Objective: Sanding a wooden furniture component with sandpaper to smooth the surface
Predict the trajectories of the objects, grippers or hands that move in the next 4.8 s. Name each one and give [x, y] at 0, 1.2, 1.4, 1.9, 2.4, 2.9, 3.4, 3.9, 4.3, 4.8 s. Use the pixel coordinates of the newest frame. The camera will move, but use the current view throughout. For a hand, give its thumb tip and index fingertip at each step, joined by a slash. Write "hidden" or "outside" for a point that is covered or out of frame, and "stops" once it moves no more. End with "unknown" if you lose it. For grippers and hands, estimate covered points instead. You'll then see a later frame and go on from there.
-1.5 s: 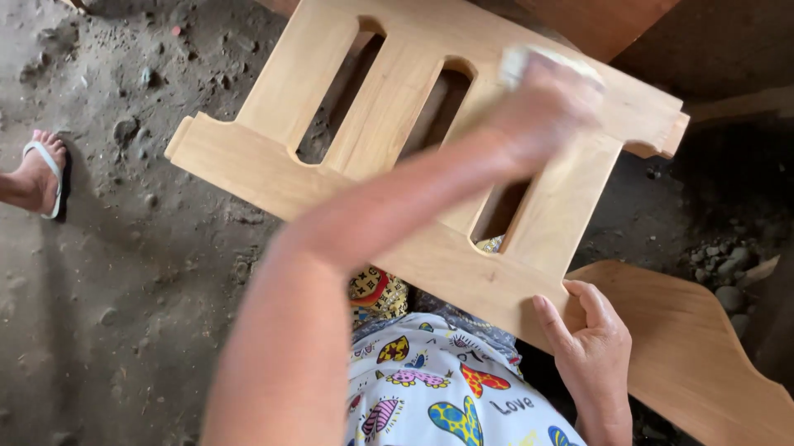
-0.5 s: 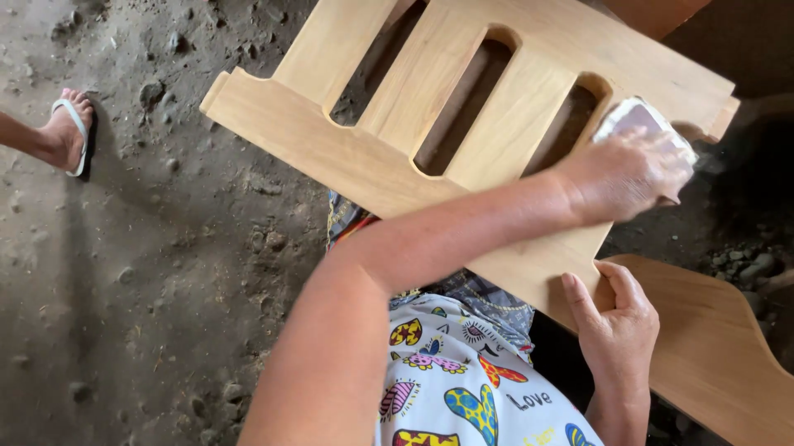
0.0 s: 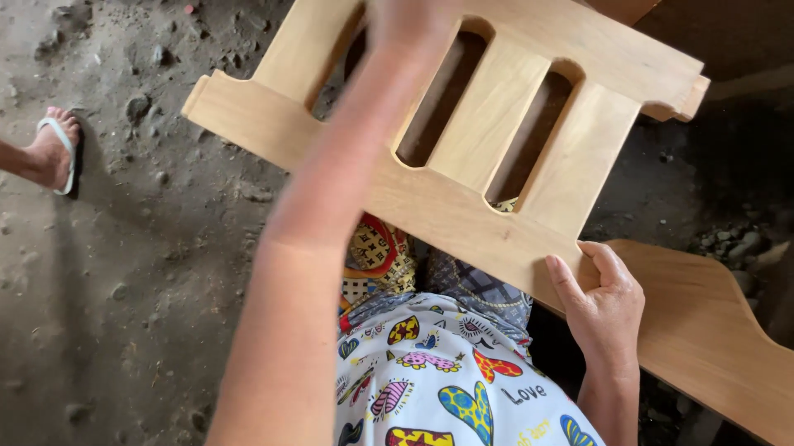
slatted wooden furniture panel: [439, 102] [448, 90] [450, 92] [448, 84] [445, 94] [445, 90] [448, 91] [450, 95] [453, 90] [490, 84]
folded sandpaper pad: hidden [534, 209] [493, 191] [438, 137] [516, 58] [344, 157] [348, 152] [351, 146] [407, 32] [399, 172]
left hand: [532, 54]/[540, 52] [561, 259]/[585, 248] [490, 227]/[530, 224] [457, 189]/[480, 166] [544, 102]/[554, 92] [360, 202]/[394, 178] [435, 71]/[441, 60] [370, 186]/[390, 161] [445, 69]/[446, 39] [422, 219]/[440, 195]
right hand: [550, 261]/[575, 243] [574, 261]/[584, 266] [563, 249]/[583, 245] [560, 252]/[580, 247] [563, 248]/[581, 247] [560, 252]/[579, 245] [565, 249]/[583, 245] [561, 252]/[583, 242] [571, 247]/[591, 238] [628, 202]/[665, 171]

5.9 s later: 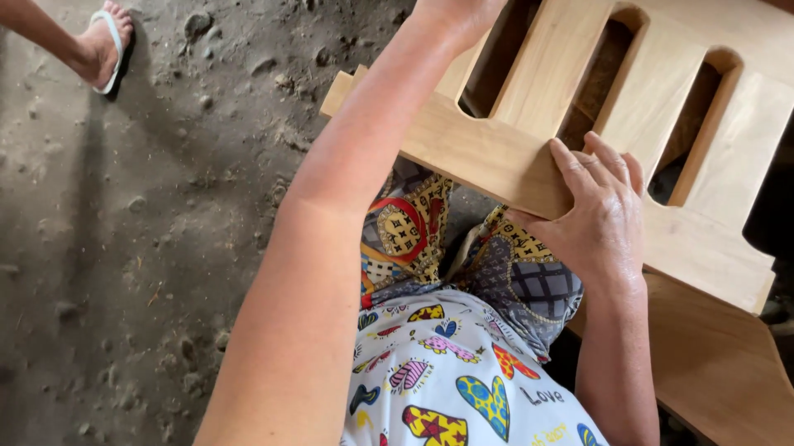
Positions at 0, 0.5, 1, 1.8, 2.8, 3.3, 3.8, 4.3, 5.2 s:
slatted wooden furniture panel: [595, 87] [596, 81] [590, 85] [587, 87] [547, 92] [532, 70] [538, 52] [562, 60] [554, 75]
folded sandpaper pad: hidden [431, 74] [431, 53] [431, 19] [488, 86] [468, 83] [537, 72] [550, 13] [548, 25]
left hand: [491, 35]/[503, 21] [451, 111]/[472, 89] [475, 49]/[475, 36] [486, 58]/[489, 40] [490, 155]/[494, 138] [476, 153]/[483, 138] [476, 145]/[486, 132] [455, 88]/[444, 30] [455, 86]/[442, 34]
right hand: [509, 218]/[552, 144] [509, 213]/[548, 143] [509, 218]/[548, 147] [509, 215]/[550, 147] [502, 138]/[497, 79] [464, 115]/[445, 66] [510, 108]/[522, 56] [538, 34]/[536, 14] [531, 48]/[537, 19]

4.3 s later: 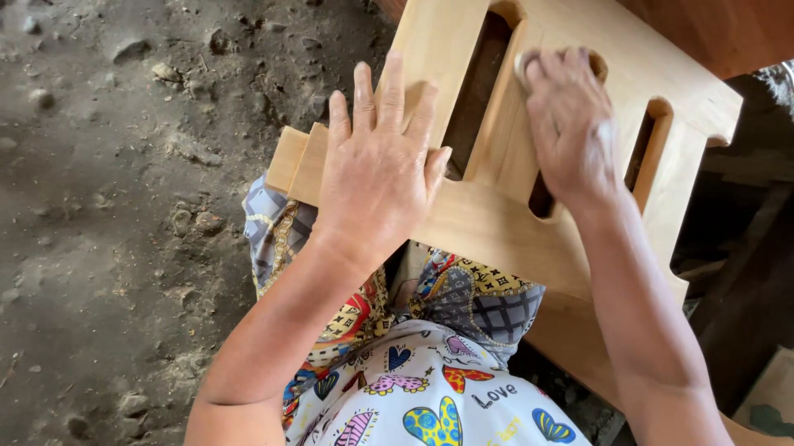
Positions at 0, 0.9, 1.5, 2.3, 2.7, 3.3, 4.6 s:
slatted wooden furniture panel: [568, 139] [562, 156] [563, 149] [562, 161] [558, 153] [553, 160] [571, 149]
folded sandpaper pad: [546, 74] [543, 86] [549, 73] [532, 79] [499, 189] [485, 133] [624, 121]
left hand: [444, 152]/[429, 82] [444, 149]/[429, 90] [443, 149]/[428, 92] [445, 150]/[427, 102] [443, 141]/[428, 94] [440, 142]/[422, 110] [434, 145]/[429, 95]
right hand: [534, 98]/[527, 68] [524, 109]/[528, 75] [535, 93]/[534, 70] [514, 91]/[516, 89] [471, 205]/[477, 169] [477, 143]/[482, 139] [602, 147]/[609, 112]

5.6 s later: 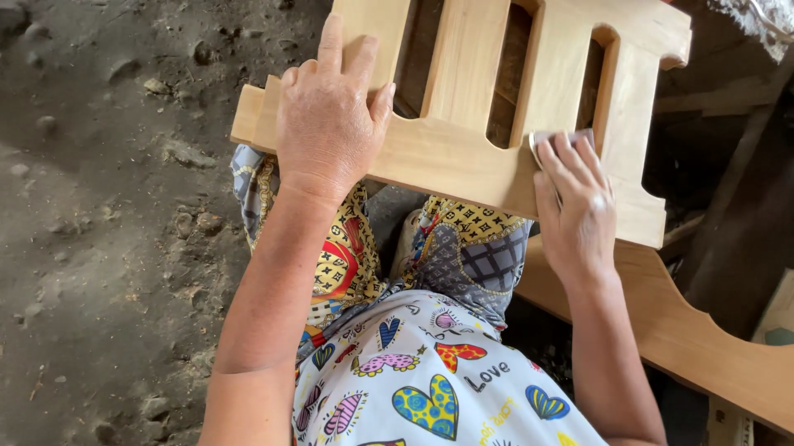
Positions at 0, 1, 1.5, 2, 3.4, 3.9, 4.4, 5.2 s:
folded sandpaper pad: [561, 149] [551, 103] [549, 110] [559, 24] [634, 168] [642, 63] [632, 119] [587, 151]
right hand: [543, 168]/[541, 137] [540, 118]/[530, 95] [532, 132]/[533, 98] [544, 38]/[536, 14] [619, 187]/[615, 159] [633, 86]/[627, 59] [618, 135]/[614, 111] [578, 172]/[572, 147]

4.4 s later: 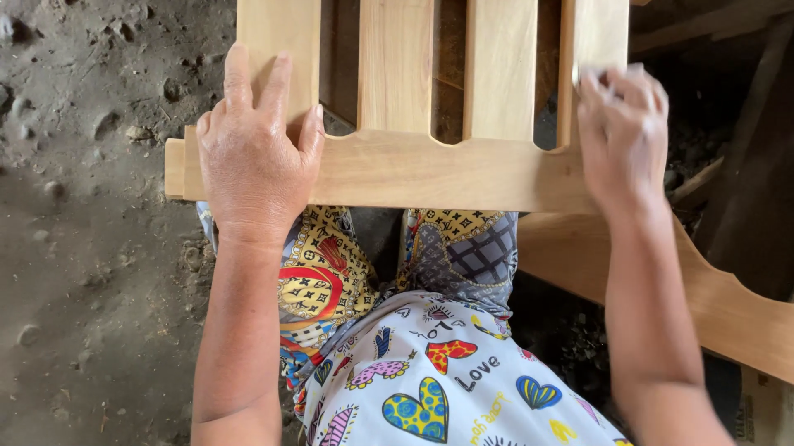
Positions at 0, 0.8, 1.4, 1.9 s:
folded sandpaper pad: [603, 82] [547, 135] [512, 7] [503, 24]
right hand: [590, 102]/[581, 76] [541, 159]/[530, 133] [502, 41]/[488, 10] [492, 58]/[480, 31]

